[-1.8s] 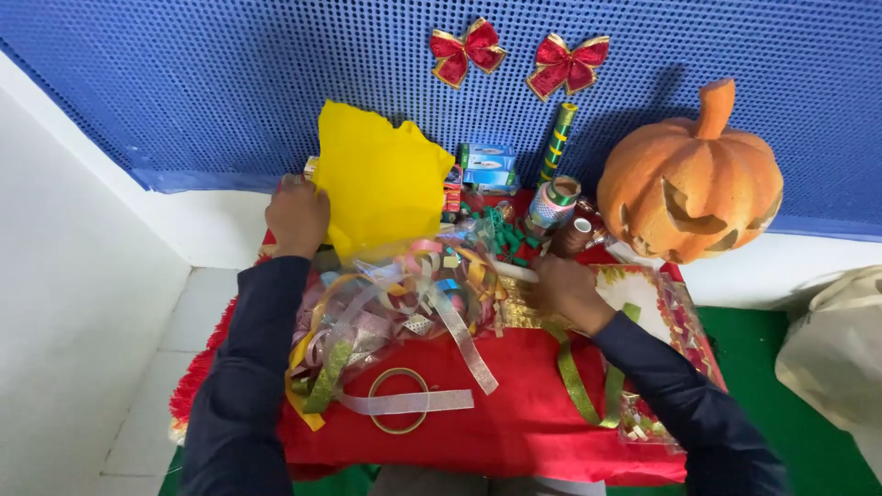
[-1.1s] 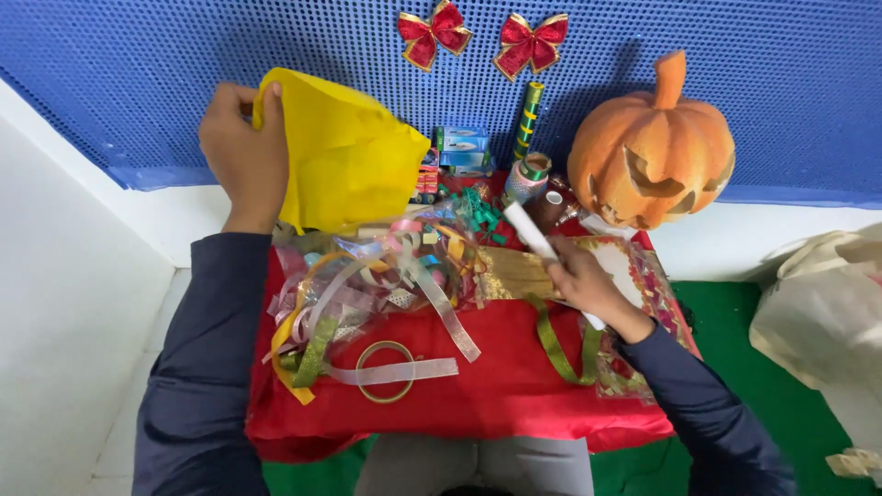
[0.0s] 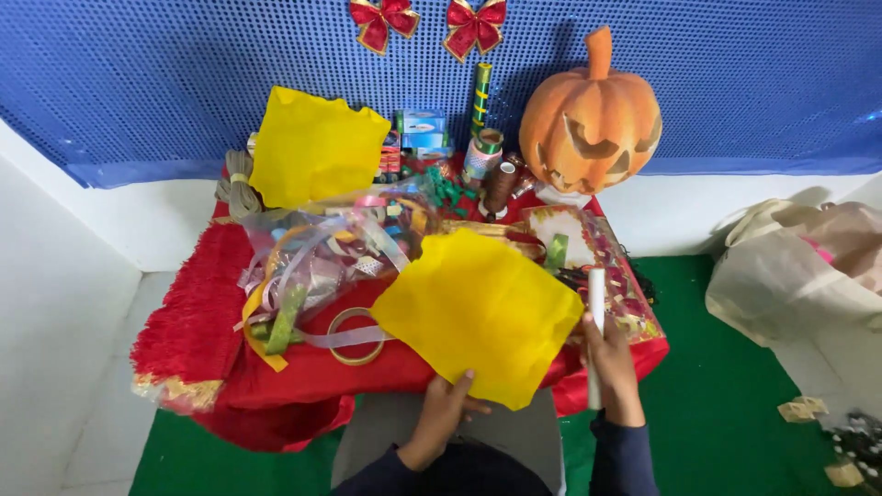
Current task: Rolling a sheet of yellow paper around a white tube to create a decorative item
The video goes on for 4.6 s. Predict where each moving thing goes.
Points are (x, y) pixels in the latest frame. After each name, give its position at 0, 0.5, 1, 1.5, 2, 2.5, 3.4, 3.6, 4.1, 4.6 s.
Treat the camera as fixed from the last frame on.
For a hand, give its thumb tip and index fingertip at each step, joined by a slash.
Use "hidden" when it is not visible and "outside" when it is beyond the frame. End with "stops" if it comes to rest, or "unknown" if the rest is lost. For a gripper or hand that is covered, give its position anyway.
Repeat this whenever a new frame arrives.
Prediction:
yellow paper sheet: (477, 314) (475, 324) (504, 317) (496, 340) (525, 329) (534, 321) (499, 326) (493, 321) (487, 299) (487, 299)
white tube: (595, 338) (574, 335) (602, 337) (579, 422) (573, 435) (490, 424) (518, 423) (542, 394) (507, 320) (500, 316)
left hand: (473, 368)/(473, 355) (515, 432)/(524, 438) (492, 400)/(504, 418) (494, 372)/(502, 362) (524, 348)/(528, 338) (486, 277)/(502, 278) (476, 390)/(469, 354) (468, 373)/(460, 342) (473, 370)/(463, 326) (468, 364)/(453, 318)
right hand: (587, 314)/(579, 327) (550, 332)/(561, 323) (578, 325)/(589, 316) (551, 402)/(559, 403) (539, 414)/(558, 415) (473, 424)/(476, 402) (503, 431)/(499, 404) (533, 398)/(517, 373) (499, 328)/(482, 308) (492, 324)/(481, 302)

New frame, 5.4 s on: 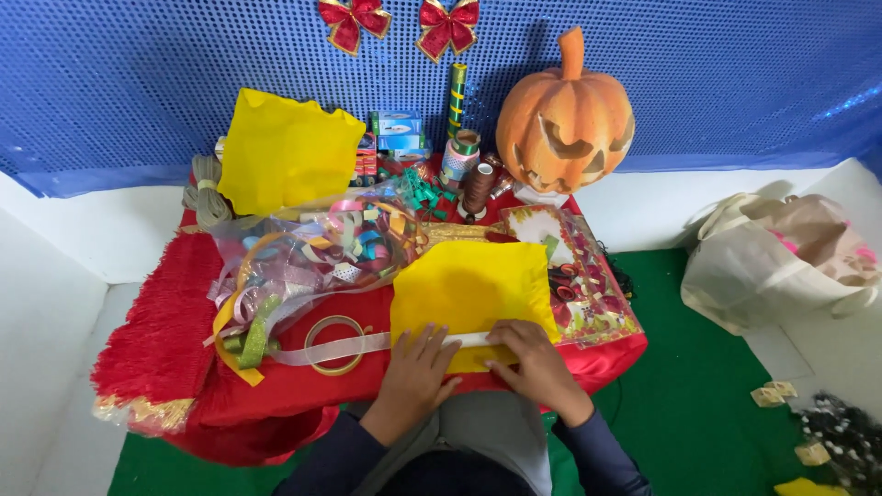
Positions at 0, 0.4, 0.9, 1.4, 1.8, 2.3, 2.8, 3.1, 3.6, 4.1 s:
left hand: (460, 378)/(458, 343) (480, 373)/(477, 341) (481, 360)/(478, 341) (476, 352)/(474, 350) (474, 354)/(472, 344) (422, 366)/(420, 344) (457, 365)/(449, 330) (453, 359)/(454, 345) (453, 369)/(452, 345) (458, 368)/(454, 344)
right hand: (486, 362)/(487, 343) (501, 370)/(494, 348) (499, 353)/(500, 350) (493, 352)/(497, 349) (493, 352)/(493, 347) (492, 348)/(493, 347) (494, 350)/(493, 352) (497, 349)/(498, 347) (526, 358)/(532, 329) (552, 349)/(555, 332)

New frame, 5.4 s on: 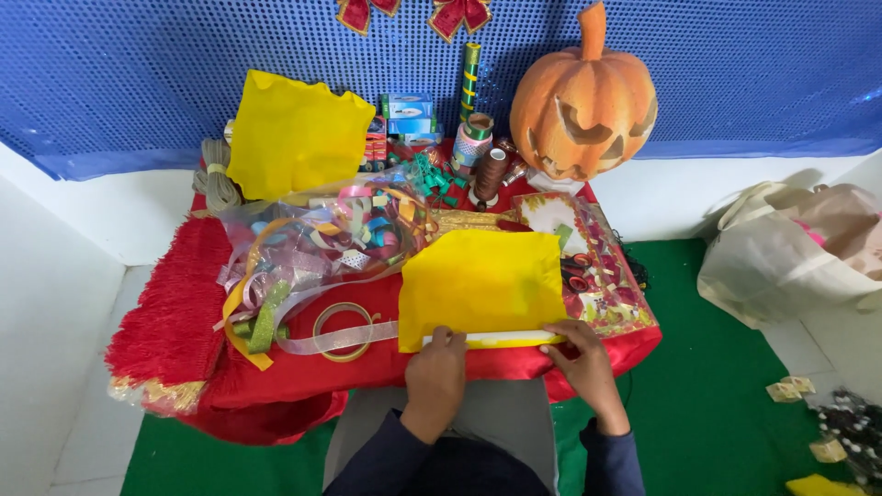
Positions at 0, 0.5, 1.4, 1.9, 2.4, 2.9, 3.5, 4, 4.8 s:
left hand: (461, 353)/(459, 333) (458, 352)/(459, 342) (459, 354)/(458, 349) (459, 352)/(458, 347) (487, 352)/(461, 343) (475, 342)/(462, 341) (480, 341)/(468, 337) (473, 335)/(467, 321) (486, 361)/(484, 330)
right hand: (544, 348)/(543, 326) (501, 352)/(501, 331) (489, 345)/(491, 337) (488, 337)/(491, 337) (489, 335)/(489, 337) (488, 338)/(489, 336) (506, 330)/(500, 324) (487, 348)/(484, 338) (497, 337)/(486, 324)

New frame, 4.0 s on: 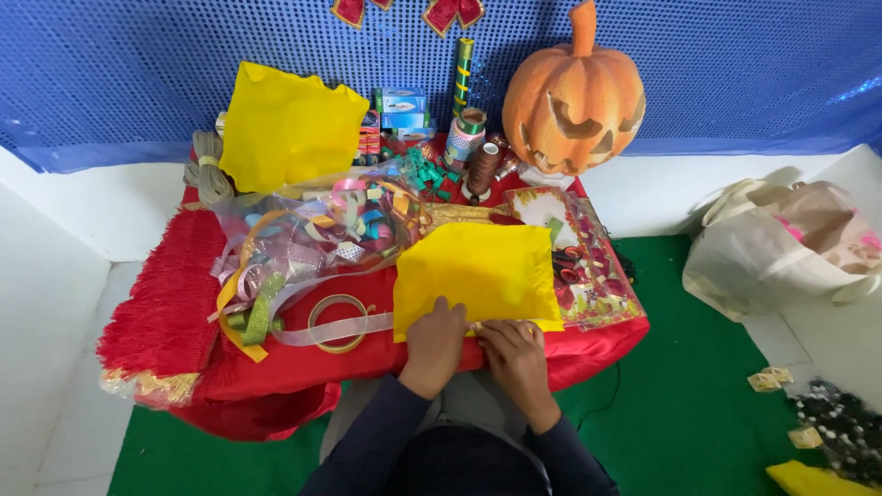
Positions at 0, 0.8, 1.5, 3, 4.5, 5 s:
left hand: (467, 327)/(461, 314) (479, 353)/(477, 322) (465, 333)/(470, 320) (470, 336)/(467, 326) (476, 351)/(467, 313) (476, 348)/(465, 311)
right hand: (481, 339)/(478, 329) (491, 329)/(479, 316) (484, 326)/(475, 315) (482, 332)/(471, 322) (479, 313)/(469, 311) (477, 312)/(467, 308)

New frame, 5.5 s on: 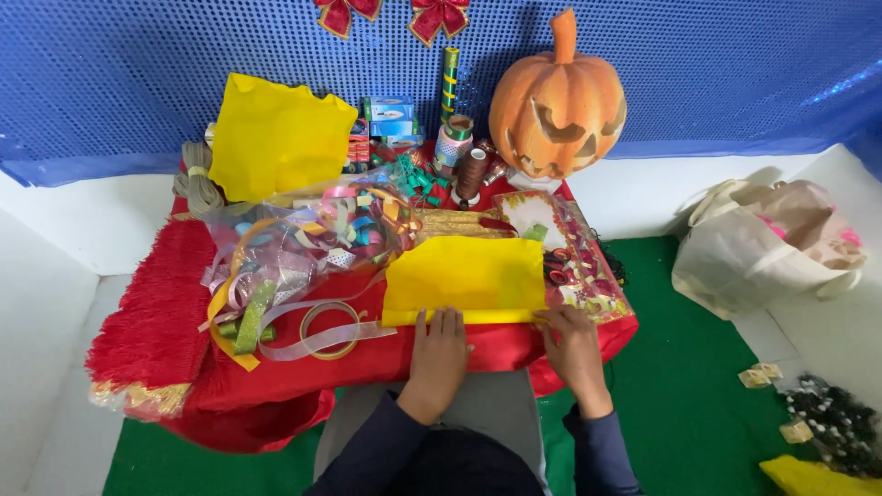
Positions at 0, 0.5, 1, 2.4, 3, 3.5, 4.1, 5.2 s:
right hand: (540, 322)/(536, 311) (538, 319)/(536, 310) (533, 321)/(538, 318) (535, 318)/(538, 316) (550, 311)/(549, 311) (533, 319)/(539, 318) (535, 318)/(536, 317) (590, 317)/(592, 311)

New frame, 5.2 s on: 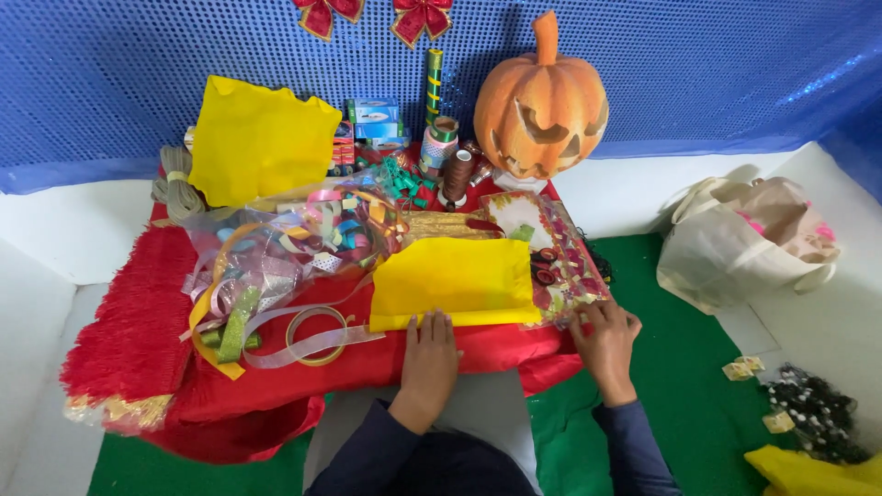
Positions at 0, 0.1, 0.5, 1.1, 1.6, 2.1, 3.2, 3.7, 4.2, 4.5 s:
left hand: (460, 354)/(448, 317) (460, 354)/(448, 317) (460, 354)/(449, 318) (460, 353)/(449, 317) (460, 350)/(449, 316) (464, 344)/(450, 321) (461, 332)/(446, 316) (443, 332)/(441, 321) (444, 332)/(444, 343) (456, 328)/(445, 318)
right hand: (577, 316)/(578, 309) (573, 316)/(576, 310) (565, 311)/(571, 311) (561, 321)/(563, 317) (563, 324)/(562, 319) (565, 323)/(565, 321) (469, 321)/(461, 310) (468, 317)/(459, 314) (469, 326)/(460, 324) (469, 324)/(456, 320)

